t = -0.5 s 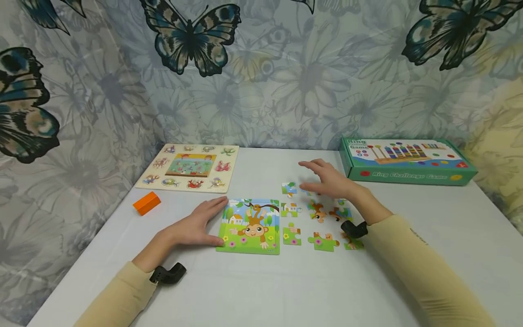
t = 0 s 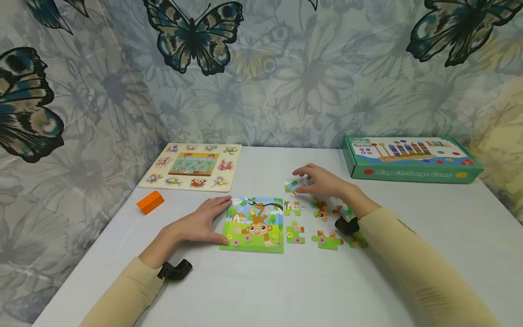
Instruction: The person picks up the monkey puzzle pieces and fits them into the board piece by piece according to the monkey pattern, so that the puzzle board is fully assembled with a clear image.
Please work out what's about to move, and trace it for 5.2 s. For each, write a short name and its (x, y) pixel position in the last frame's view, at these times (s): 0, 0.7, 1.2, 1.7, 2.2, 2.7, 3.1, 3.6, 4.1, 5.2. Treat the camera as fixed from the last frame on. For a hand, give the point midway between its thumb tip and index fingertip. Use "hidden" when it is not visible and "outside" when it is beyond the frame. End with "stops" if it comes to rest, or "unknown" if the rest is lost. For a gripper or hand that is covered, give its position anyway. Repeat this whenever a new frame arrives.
puzzle piece with cloud and treetop: (292, 186) (291, 186) (293, 184) (287, 183) (263, 197) (246, 205) (243, 205) stops
right hand: (302, 182) (298, 187) (301, 183) (296, 179) (272, 194) (256, 202) (252, 210) (252, 210) (250, 208) (293, 188)

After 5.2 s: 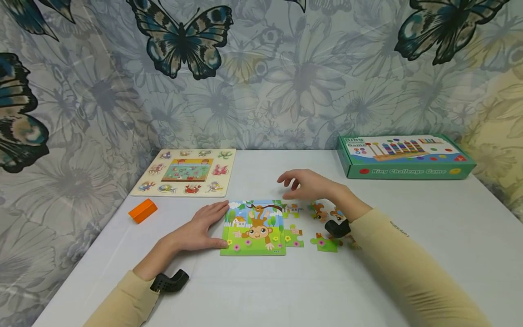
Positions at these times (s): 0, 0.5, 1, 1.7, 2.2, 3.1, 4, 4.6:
puzzle piece with branch and monkey tail: (312, 190) (312, 190) (313, 190) (312, 188) (314, 187) (278, 197) (257, 209) (256, 210)
right hand: (288, 190) (311, 185) (321, 188) (324, 186) (325, 183) (291, 194) (265, 206) (265, 212)

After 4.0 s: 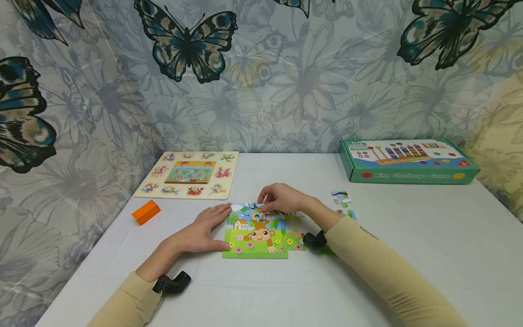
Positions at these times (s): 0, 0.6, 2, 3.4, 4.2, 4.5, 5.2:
right hand: (267, 209) (267, 215) (269, 210) (339, 191) (345, 197) (344, 197) (349, 189)

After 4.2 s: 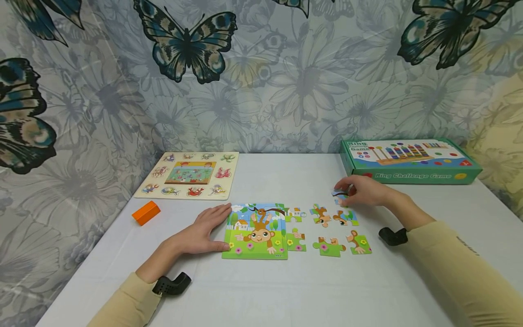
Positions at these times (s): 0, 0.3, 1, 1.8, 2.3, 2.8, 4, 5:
puzzle piece with branch tip and sky: (342, 197) (342, 197) (345, 196) (309, 197) (283, 204) (274, 211) stops
right hand: (345, 197) (345, 198) (350, 190) (315, 190) (290, 199) (280, 206) (277, 215) (287, 205)

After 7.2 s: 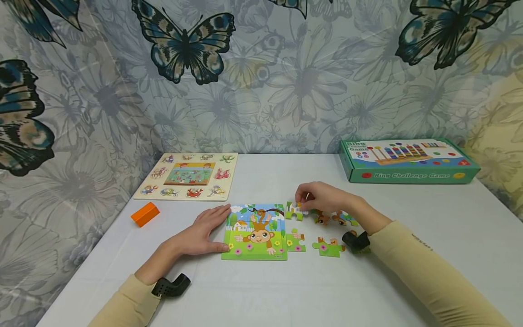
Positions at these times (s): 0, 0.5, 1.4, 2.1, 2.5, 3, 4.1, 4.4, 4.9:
puzzle piece with house and fence: (295, 210) (284, 210) (251, 224) (239, 228) stops
right hand: (307, 207) (297, 206) (261, 218) (250, 223) (249, 225) (252, 231) (248, 231) stops

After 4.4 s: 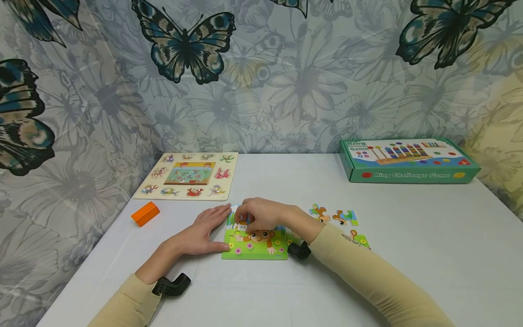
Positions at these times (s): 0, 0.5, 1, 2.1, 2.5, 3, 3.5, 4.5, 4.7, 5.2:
puzzle piece with monkey face: (320, 214) (320, 214) (320, 214) (320, 214) (320, 214) (320, 214) (320, 215) (324, 213) (322, 212) (300, 212)
right hand: (247, 230) (246, 229) (252, 220) (304, 200) (316, 202) (323, 210) (324, 215) (331, 203) (329, 201) (307, 201)

